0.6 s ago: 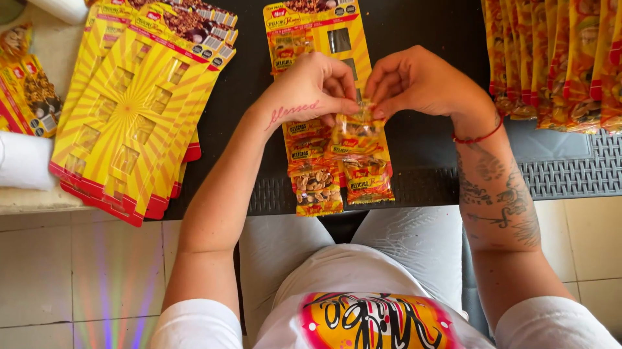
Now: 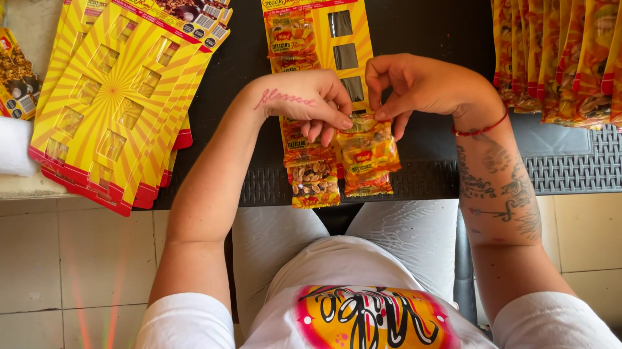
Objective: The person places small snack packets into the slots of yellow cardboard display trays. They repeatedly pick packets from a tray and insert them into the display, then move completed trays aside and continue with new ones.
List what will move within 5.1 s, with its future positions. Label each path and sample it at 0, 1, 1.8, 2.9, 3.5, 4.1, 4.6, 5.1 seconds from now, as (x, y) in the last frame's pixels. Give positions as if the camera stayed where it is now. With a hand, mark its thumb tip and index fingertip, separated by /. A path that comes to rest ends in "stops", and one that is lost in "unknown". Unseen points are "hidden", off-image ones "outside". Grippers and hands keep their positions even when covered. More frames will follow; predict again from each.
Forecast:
small orange snack packet: (367, 148) (353, 131) (362, 131) stops
small orange snack packet: hidden hidden (353, 39) (383, 53) (365, 68) (363, 102) (371, 109) (362, 97)
left hand: (353, 126)/(339, 134) outside (348, 44)/(343, 18) (349, 36)/(350, 44) (364, 49)/(367, 33) (346, 72)/(341, 49) (376, 127)/(386, 85) (324, 5)/(335, 2)
right hand: (376, 118)/(380, 97) (342, 135)/(342, 121) (368, 39)/(364, 27) (398, 18)/(412, 11) (347, 81)/(355, 43) (366, 74)/(367, 78) (391, 22)/(384, 14) outside

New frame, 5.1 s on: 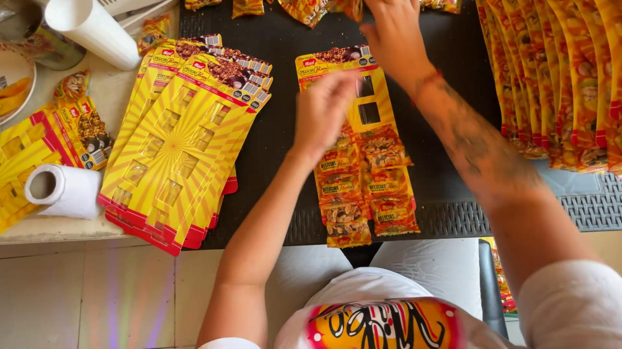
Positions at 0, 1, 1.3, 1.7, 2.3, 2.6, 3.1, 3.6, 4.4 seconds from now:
yellow cardboard display card: (354, 136) (354, 136) (354, 136) (354, 136) (354, 136) (354, 136) (354, 136) (353, 139) (367, 108)
small orange snack packet: (383, 149) (383, 149) (383, 149) (383, 149) (383, 149) (383, 149) (383, 149) (383, 149) (397, 181)
small orange snack packet: hidden (376, 117) (384, 119) (377, 122) (377, 122) (377, 122) (377, 122) (377, 122) (397, 140)
small orange snack packet: hidden hidden hidden outside (370, 85) (373, 78) (374, 90) (361, 88) (393, 95)
left hand: (354, 81)/(362, 76) (361, 99)/(355, 102) (390, 105)/(383, 81) (403, 149)/(400, 102) (358, 83)/(357, 75) (362, 91)/(347, 74) (304, 65)/(300, 56) (307, 72)/(298, 50) (313, 52)/(316, 29)
right hand: (364, 30)/(365, 5) (375, 94)/(390, 80) (389, 77)/(394, 74) (429, 14)/(441, 5) (367, 67)/(384, 41) (376, 57)/(373, 48) (363, 61)/(369, 55) (342, 88)/(343, 73) (411, 205)/(403, 183)

